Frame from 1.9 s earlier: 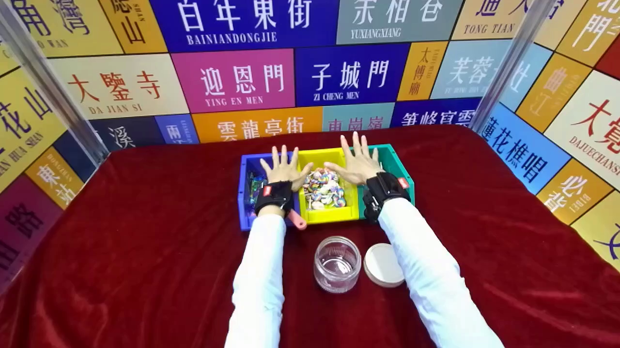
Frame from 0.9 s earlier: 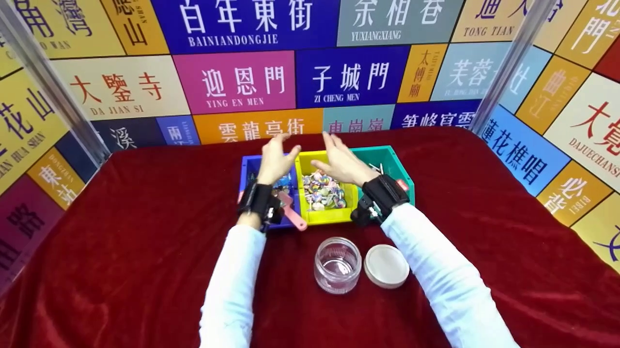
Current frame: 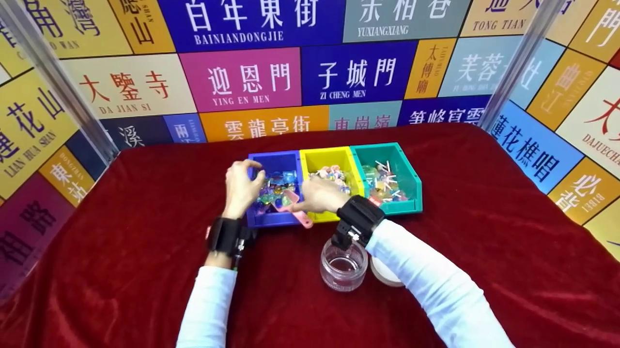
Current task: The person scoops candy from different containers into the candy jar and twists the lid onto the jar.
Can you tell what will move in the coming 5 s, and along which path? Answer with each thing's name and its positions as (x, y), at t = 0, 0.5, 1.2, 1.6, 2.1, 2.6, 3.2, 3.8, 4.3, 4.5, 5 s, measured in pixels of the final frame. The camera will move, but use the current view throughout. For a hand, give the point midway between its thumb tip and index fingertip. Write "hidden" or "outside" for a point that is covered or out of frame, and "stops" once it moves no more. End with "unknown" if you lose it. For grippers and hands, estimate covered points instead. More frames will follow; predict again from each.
pink plastic scoop: (294, 208) (290, 205) (287, 202) (286, 190) (285, 199) (286, 204) (280, 201) (281, 203) (275, 199) (272, 200) (269, 202)
left hand: (268, 165) (255, 172) (258, 176) stops
right hand: (306, 203) (300, 216) (305, 203) (298, 189) (293, 183) (294, 187) (293, 190) (296, 191) (293, 192) (292, 197) (291, 206)

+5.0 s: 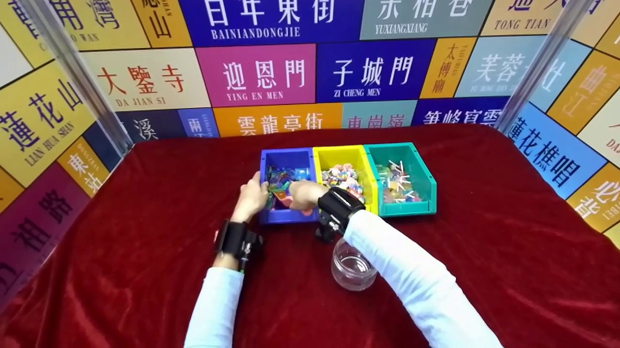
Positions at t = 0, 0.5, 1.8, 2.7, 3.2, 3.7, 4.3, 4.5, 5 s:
pink plastic scoop: (285, 198) (288, 187) (321, 173) (368, 221) (386, 241) (393, 247) (395, 249) (395, 248) (394, 243)
left hand: (272, 174) (272, 173) (271, 173) (316, 192) (347, 231) (357, 252) stops
right hand: (303, 204) (305, 200) (345, 185) (398, 230) (418, 247) (427, 250) (424, 248) (421, 245) (415, 243)

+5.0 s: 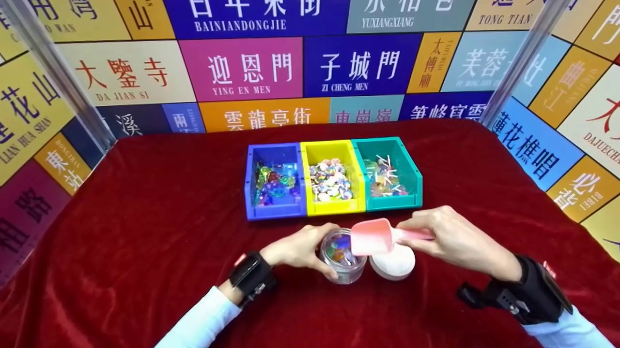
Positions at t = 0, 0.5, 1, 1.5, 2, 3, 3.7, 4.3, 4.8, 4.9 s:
pink plastic scoop: (380, 236) (379, 235) (375, 234) (370, 211) (362, 199) (352, 187) (347, 188) stops
left hand: (346, 249) (345, 248) (345, 248) (333, 223) (283, 177) (256, 178) stops
right hand: (400, 235) (401, 235) (401, 231) (394, 211) (379, 197) (368, 185) (358, 183) (358, 176) stops

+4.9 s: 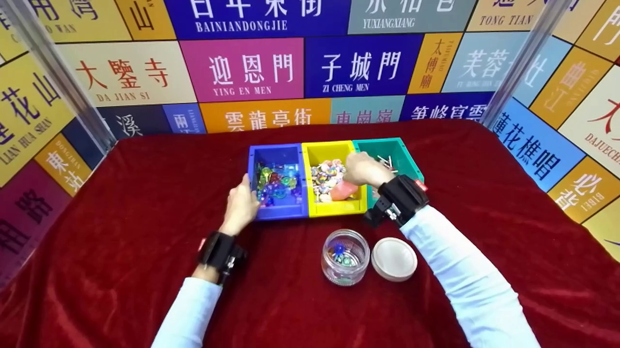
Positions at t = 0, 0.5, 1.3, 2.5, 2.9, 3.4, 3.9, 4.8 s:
pink plastic scoop: (346, 189) (344, 187) (341, 190) (331, 184) (331, 183) (332, 181) (333, 179) (341, 175)
right hand: (357, 174) (360, 171) (358, 174) (347, 188) (346, 184) (347, 184) (348, 181) (358, 180)

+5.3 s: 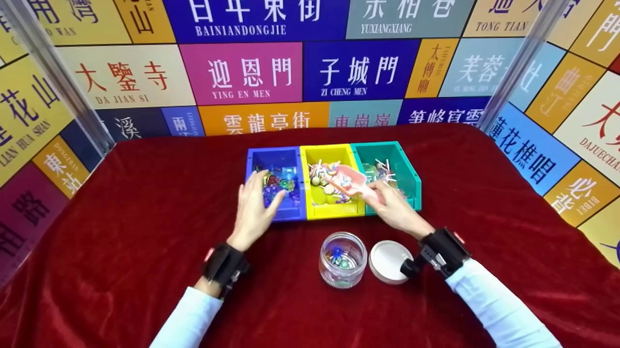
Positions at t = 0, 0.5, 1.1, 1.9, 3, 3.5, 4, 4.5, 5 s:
pink plastic scoop: (352, 182) (365, 193) (372, 222) (381, 247) (382, 248) (380, 246) (380, 245) (381, 245) (381, 221)
left hand: (284, 176) (315, 199) (338, 238) (345, 251) (346, 252) (345, 253) (344, 250) (345, 251) (332, 223)
right hand: (369, 189) (383, 200) (396, 226) (406, 245) (402, 247) (397, 247) (400, 246) (400, 244) (404, 221)

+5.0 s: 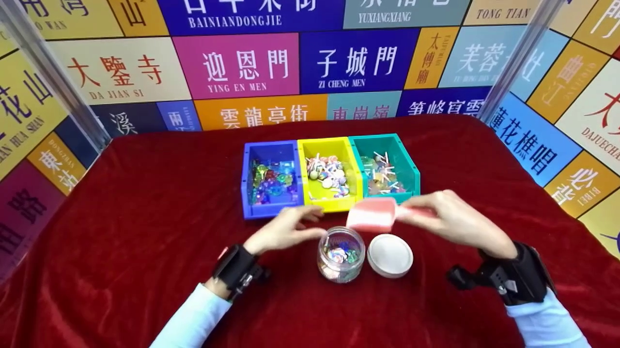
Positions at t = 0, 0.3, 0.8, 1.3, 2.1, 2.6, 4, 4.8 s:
pink plastic scoop: (379, 215) (393, 188) (407, 176) (401, 179) (396, 175) (392, 175) (381, 169) (383, 166)
left hand: (330, 217) (299, 190) (265, 177) (254, 181) stops
right hand: (403, 215) (414, 189) (423, 175) (421, 177) (412, 173) (410, 169) (397, 172) (399, 171)

